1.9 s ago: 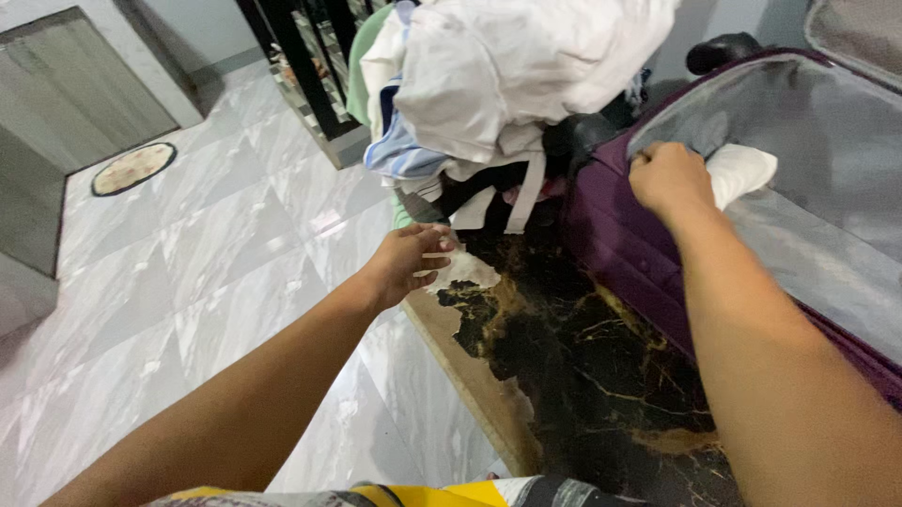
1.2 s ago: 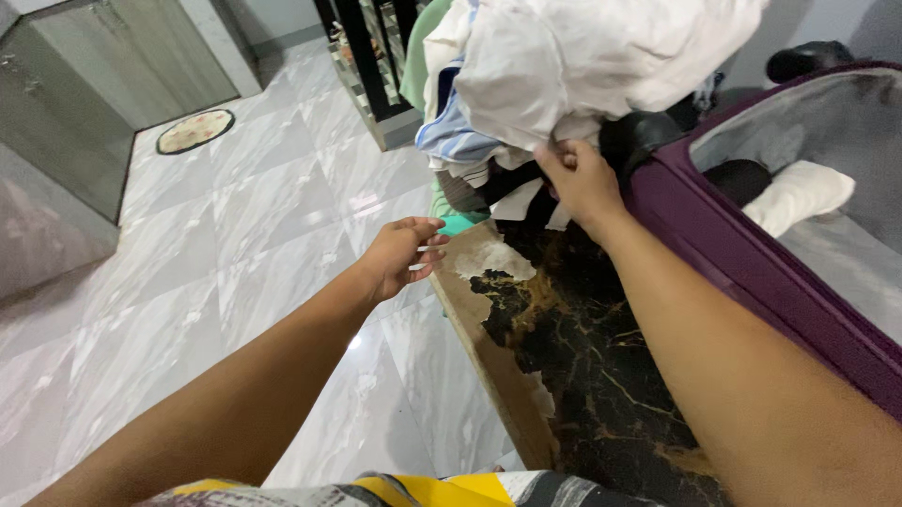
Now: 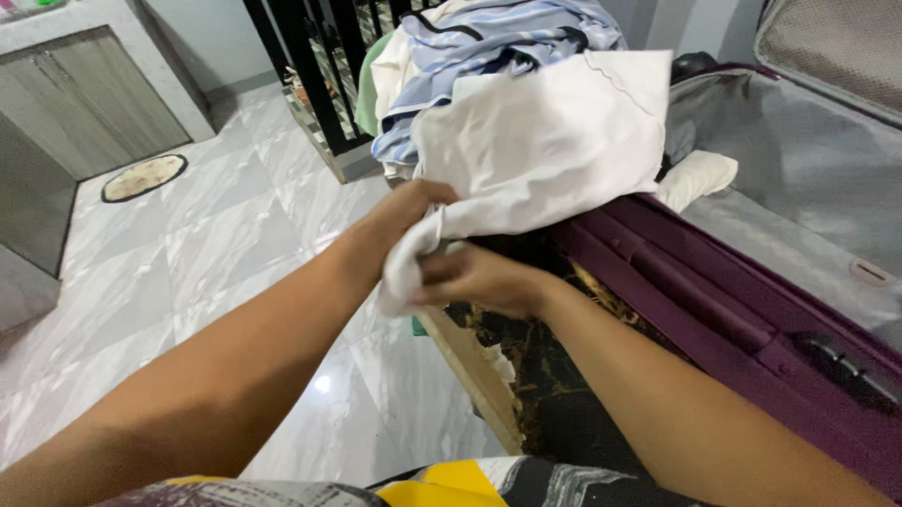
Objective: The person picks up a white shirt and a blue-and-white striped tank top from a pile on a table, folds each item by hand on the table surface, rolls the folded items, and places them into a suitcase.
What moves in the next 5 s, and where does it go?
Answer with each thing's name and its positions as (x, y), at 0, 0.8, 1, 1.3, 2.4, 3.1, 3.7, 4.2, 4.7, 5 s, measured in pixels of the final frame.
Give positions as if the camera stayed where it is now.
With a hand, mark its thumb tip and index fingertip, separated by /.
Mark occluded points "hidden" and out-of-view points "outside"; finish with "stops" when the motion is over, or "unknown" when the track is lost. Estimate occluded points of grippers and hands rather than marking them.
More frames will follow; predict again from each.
white shirt: (543, 144) (501, 318) (521, 358) (576, 413) outside outside outside outside outside outside
left hand: (435, 159)/(473, 180) (404, 351)/(421, 358) (435, 386)/(456, 384) (468, 423)/(492, 418) outside outside outside outside unknown
right hand: (416, 299)/(396, 284) (546, 328)/(545, 315) (593, 389)/(586, 371) (755, 484)/(745, 476) outside outside outside outside outside unknown

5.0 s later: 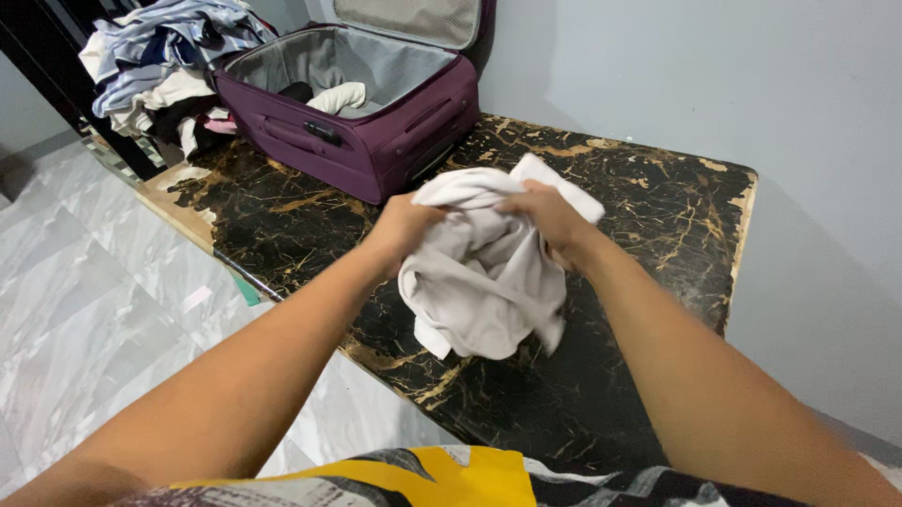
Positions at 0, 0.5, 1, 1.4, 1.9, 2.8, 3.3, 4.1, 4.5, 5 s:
white shirt: (483, 261) (470, 271) (463, 275) (450, 285) (434, 237) (450, 256) (496, 262) (457, 273) (485, 277) (477, 280)
left hand: (445, 214)/(452, 206) (452, 250)/(450, 240) (441, 246)/(445, 242) (409, 238)/(425, 236) (393, 198)/(394, 174) (421, 203)/(408, 185) (460, 231)/(469, 247) (293, 234)/(315, 229) (474, 246)/(449, 208) (456, 210)/(479, 213)
right hand: (501, 204)/(498, 196) (491, 212)/(495, 208) (489, 225)/(487, 223) (463, 262)/(464, 249) (444, 205)/(446, 193) (466, 183)/(436, 197) (499, 192)/(478, 204) (549, 248)/(557, 251) (515, 211)/(508, 216) (526, 210)/(544, 183)

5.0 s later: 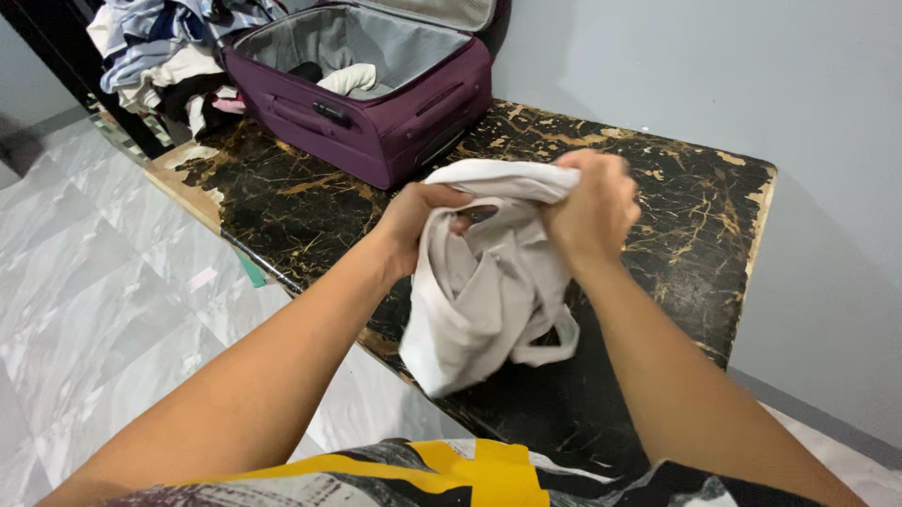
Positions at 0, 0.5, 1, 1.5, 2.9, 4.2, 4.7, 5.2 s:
white shirt: (486, 268) (470, 258) (473, 290) (468, 288) (484, 295) (485, 268) (498, 254) (482, 289)
left hand: (468, 196)/(490, 199) (419, 209)/(421, 202) (471, 237)/(469, 217) (464, 241)/(462, 225) (456, 200)/(454, 240) (400, 170)/(403, 186) (359, 160)/(351, 171) (372, 223)/(373, 229)
right hand: (539, 198)/(558, 170) (530, 202)/(500, 202) (487, 215)/(478, 218) (506, 203)/(495, 209) (493, 199)/(484, 204) (536, 180)/(544, 205) (589, 163)/(579, 181) (555, 229)/(580, 236)

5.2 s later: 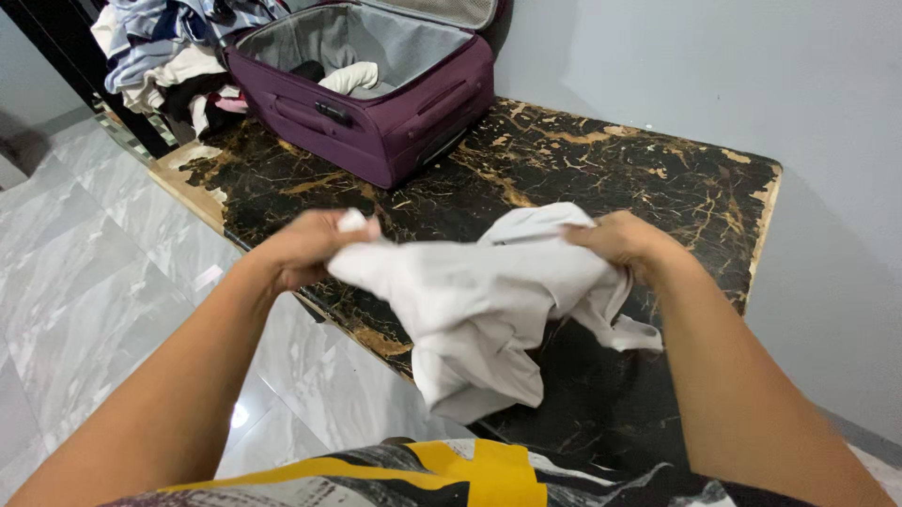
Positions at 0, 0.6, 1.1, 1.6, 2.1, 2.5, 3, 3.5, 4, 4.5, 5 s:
white shirt: (486, 293) (464, 66) (510, 247) (510, 247) (510, 247) (516, 252) (557, 238) (565, 234) (568, 239) (602, 241) (600, 269)
left hand: (375, 227)/(376, 233) (292, 74)/(303, 61) (402, 335)/(409, 341) (396, 283)/(398, 293) (407, 284)/(407, 275) (450, 300)/(451, 254) (548, 296)/(523, 295) (559, 246)/(562, 261) (553, 268)/(543, 291) (555, 273)/(562, 284) (494, 321)/(457, 315)
right hand: (560, 233)/(586, 239) outside (628, 290)/(660, 290) (474, 306)/(516, 284) (497, 343)/(519, 294) (550, 343)/(541, 297) (666, 265)/(677, 269) (626, 295)/(624, 281) (611, 322)/(628, 304) (740, 204)/(745, 198) (711, 289)/(720, 300)

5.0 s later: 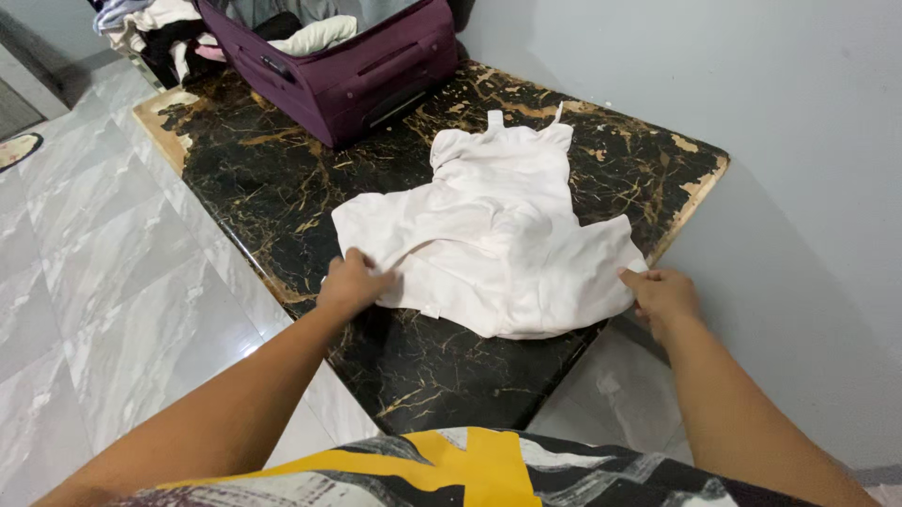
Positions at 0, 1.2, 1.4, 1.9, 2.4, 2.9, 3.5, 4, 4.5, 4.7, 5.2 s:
white shirt: (493, 237) (485, 244) (483, 245) (470, 246) (472, 253) (455, 248) (458, 245) (448, 240) (465, 250) (462, 252) (464, 268)
left hand: (395, 276)/(364, 267) (329, 272)/(326, 265) (329, 275)/(321, 263) (321, 262)/(332, 258) (341, 246)/(352, 247) (367, 245)/(356, 247) (324, 226)/(310, 244) (341, 214)/(354, 220) (344, 243)/(314, 225) (343, 261)/(325, 251) (322, 290)/(308, 299)
right hand: (617, 271)/(631, 283) (484, 283)/(482, 277) (471, 306)/(466, 284) (441, 305)/(468, 273) (417, 286)/(443, 246) (400, 304)/(440, 253) (395, 309)/(432, 255) (394, 309)/(432, 253) (436, 268)/(449, 250) (510, 263)/(524, 243) (505, 312)/(537, 261)

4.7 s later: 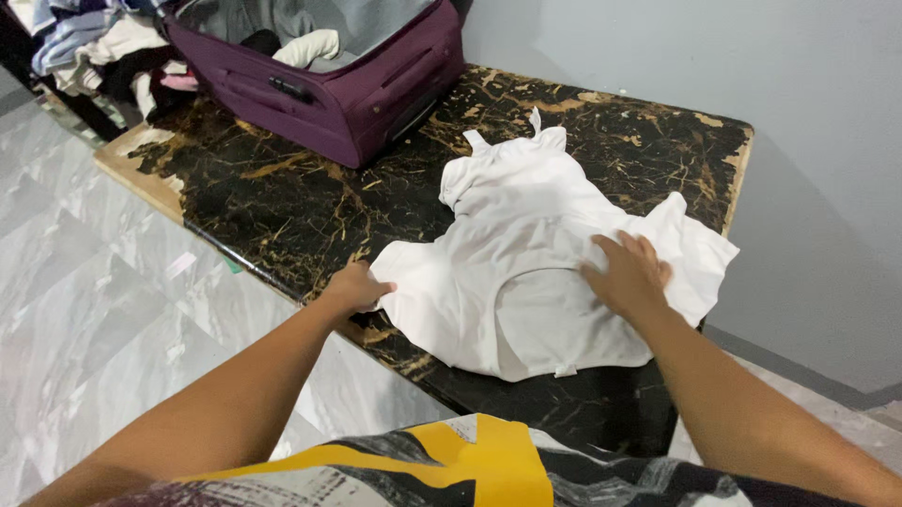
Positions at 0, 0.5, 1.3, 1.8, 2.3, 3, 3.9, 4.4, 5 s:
white shirt: (538, 256) (540, 272) (558, 274) (566, 269) (593, 232) (593, 243) (576, 248) (536, 249) (521, 255)
left hand: (395, 288)/(368, 282) (387, 322)/(370, 335) (458, 397)/(436, 409) (477, 352)/(459, 365) (504, 297)/(497, 317) (456, 262)/(452, 261) (529, 295)/(504, 321) (438, 310)/(417, 323) (393, 345)/(385, 348)
right hand: (584, 258)/(589, 237) (589, 309)/(599, 252) (622, 292)/(606, 232) (622, 260)/(593, 211) (579, 238)/(589, 200) (570, 283)/(579, 239) (612, 244)/(595, 233) (646, 359)/(606, 311) (585, 377)/(565, 369)

